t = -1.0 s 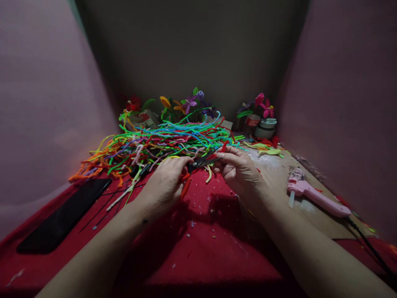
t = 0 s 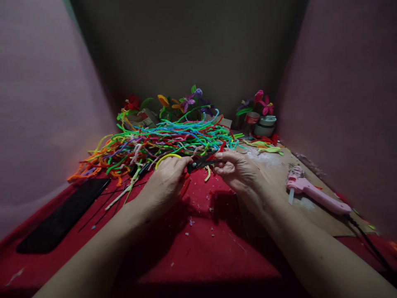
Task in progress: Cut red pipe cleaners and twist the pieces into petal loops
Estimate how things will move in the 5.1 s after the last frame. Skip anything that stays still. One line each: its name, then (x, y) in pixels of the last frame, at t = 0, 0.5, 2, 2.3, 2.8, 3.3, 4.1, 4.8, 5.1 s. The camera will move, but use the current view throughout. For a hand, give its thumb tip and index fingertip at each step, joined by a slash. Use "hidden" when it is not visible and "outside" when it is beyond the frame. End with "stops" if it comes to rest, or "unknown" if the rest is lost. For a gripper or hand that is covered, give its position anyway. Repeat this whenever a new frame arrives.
scissors with red and yellow handles: (190, 167) (191, 169) (183, 162) (181, 156) (180, 160) (180, 160) (189, 170) stops
red pipe cleaner: (214, 157) (213, 157) (209, 162) (204, 167) (197, 168) (196, 171) (212, 157) stops
left hand: (184, 174)/(193, 164) (186, 177)/(196, 166) (183, 169)/(188, 160) (196, 172)/(191, 155) (196, 173)/(192, 159) (196, 173)/(193, 159) (182, 179)/(188, 169) (184, 180)/(189, 173) (184, 181)/(189, 175)
right hand: (217, 157)/(224, 153) (215, 158)/(222, 151) (217, 162)/(226, 159) (210, 166)/(214, 158) (198, 172)/(200, 171) (198, 174)/(200, 172) (212, 159)/(214, 157) stops

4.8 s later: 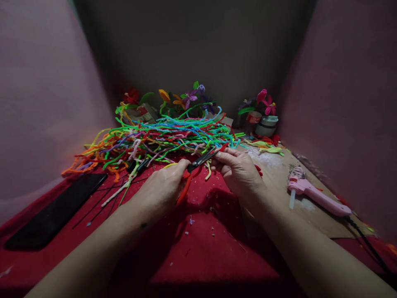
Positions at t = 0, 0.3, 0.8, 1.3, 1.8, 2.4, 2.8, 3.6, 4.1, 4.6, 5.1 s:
scissors with red and yellow handles: (190, 168) (190, 168) (191, 168) (190, 168) (187, 163) (186, 156) (186, 158) (179, 156) (181, 157) (183, 157) (185, 158)
red pipe cleaner: (214, 155) (214, 155) (214, 156) (213, 155) (210, 155) (199, 167) (198, 171) stops
left hand: (185, 178)/(190, 170) (185, 179)/(191, 173) (187, 176)/(191, 170) (182, 177)/(190, 172) (188, 175)/(188, 168) (200, 174)/(196, 157) (201, 175)/(197, 158) (197, 170)/(193, 154) (201, 169)/(195, 155) (201, 171)/(195, 155) (201, 174)/(194, 155)
right hand: (214, 154)/(217, 153) (215, 154)/(216, 153) (214, 155)/(216, 154) (215, 155)/(216, 153) (216, 154)/(219, 154) (206, 165)/(208, 163) (200, 168)/(201, 169) (203, 166)/(202, 168) (203, 164)/(204, 165) (201, 168)/(201, 168) (200, 170)/(201, 170)

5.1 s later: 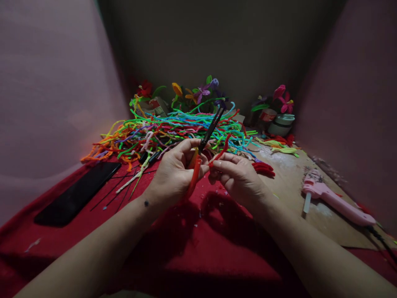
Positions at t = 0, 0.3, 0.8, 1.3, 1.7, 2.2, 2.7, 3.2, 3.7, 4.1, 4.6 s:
scissors with red and yellow handles: (200, 151) (202, 152) (206, 162) (204, 161) (203, 161) (204, 163) (197, 149) (201, 152) (200, 152) (202, 152) (196, 149)
red pipe cleaner: (212, 164) (214, 165) (228, 151) (227, 152) (226, 152) (226, 153) (214, 161) (212, 163) stops
left hand: (215, 168)/(209, 149) (218, 168)/(211, 150) (196, 171)/(204, 157) (194, 168)/(200, 153) (191, 169)/(199, 155) (192, 171)/(199, 162) (214, 163)/(209, 152) (216, 168)/(213, 154) (215, 168)/(210, 153) (218, 170)/(212, 153) (211, 163)/(209, 151)
right hand: (214, 164)/(215, 164) (217, 161)/(216, 164) (234, 150)/(234, 151) (235, 152)/(234, 152) (234, 152)/(234, 153) (234, 152)/(235, 152) (222, 158)/(222, 160) (216, 161)/(213, 162) (217, 162)/(218, 161) (215, 165)/(218, 162) (217, 160)/(216, 159)

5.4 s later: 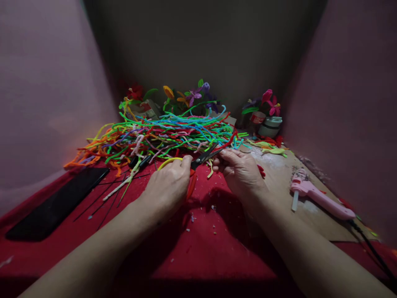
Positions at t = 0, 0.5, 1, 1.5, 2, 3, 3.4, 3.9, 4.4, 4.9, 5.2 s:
scissors with red and yellow handles: (194, 164) (194, 164) (194, 165) (196, 165) (195, 164) (189, 158) (194, 190) stops
red pipe cleaner: (215, 153) (214, 154) (215, 154) (214, 155) (214, 155) (209, 161) (214, 156) (200, 159) (192, 151) (193, 150) (195, 150)
left hand: (183, 173)/(189, 164) (184, 173)/(188, 162) (184, 173)/(188, 163) (181, 174)/(188, 168) (181, 172)/(188, 162) (183, 166)/(186, 154) (187, 193)/(192, 194) (193, 152)/(200, 156) (164, 139)/(169, 142) (163, 137)/(166, 140) (164, 138)/(163, 139)
right hand: (220, 152)/(221, 155) (220, 156)/(223, 156) (221, 156)/(222, 156) (221, 156)/(223, 157) (220, 159)/(222, 159) (223, 155)/(225, 156) (238, 143)/(242, 144) (222, 153)/(225, 151) (216, 155)/(221, 155) (220, 154)/(226, 154) (222, 154)/(228, 155)

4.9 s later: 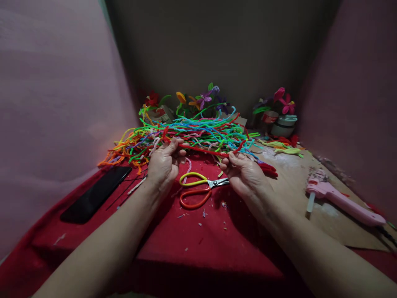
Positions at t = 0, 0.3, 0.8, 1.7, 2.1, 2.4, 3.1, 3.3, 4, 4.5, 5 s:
scissors with red and yellow handles: (207, 186) (207, 186) (207, 186) (207, 186) (207, 186) (207, 186) (191, 159) (192, 154) (209, 165) stops
red pipe cleaner: (203, 151) (206, 151) (210, 160) (234, 152) (233, 152) (255, 139) (267, 134) (265, 136) (248, 140) (253, 136) (252, 137)
right hand: (229, 154)/(235, 154) (231, 154)/(237, 155) (224, 157)/(222, 144) (217, 164)/(213, 162) (219, 158)/(216, 161) (230, 149)/(233, 152) (243, 140)/(245, 142) (241, 142)/(244, 144) (232, 149)/(235, 153) (232, 149)/(235, 153) (230, 150)/(232, 156)

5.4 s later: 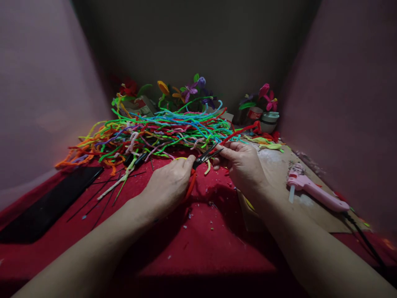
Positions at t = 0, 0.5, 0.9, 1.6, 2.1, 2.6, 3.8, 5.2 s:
scissors with red and yellow handles: (195, 163) (195, 163) (195, 163) (195, 164) (195, 164) hidden (181, 151) (191, 160)
red pipe cleaner: (238, 132) (238, 134) (234, 136) (229, 142) (229, 141) (232, 139) (224, 149) (250, 143)
right hand: (216, 146)/(217, 151) (218, 145)/(221, 151) (216, 149)/(222, 153) (218, 156)/(222, 156) (220, 155)/(222, 157) (216, 148)/(219, 152) (203, 161)/(207, 161) (215, 147)/(215, 148)

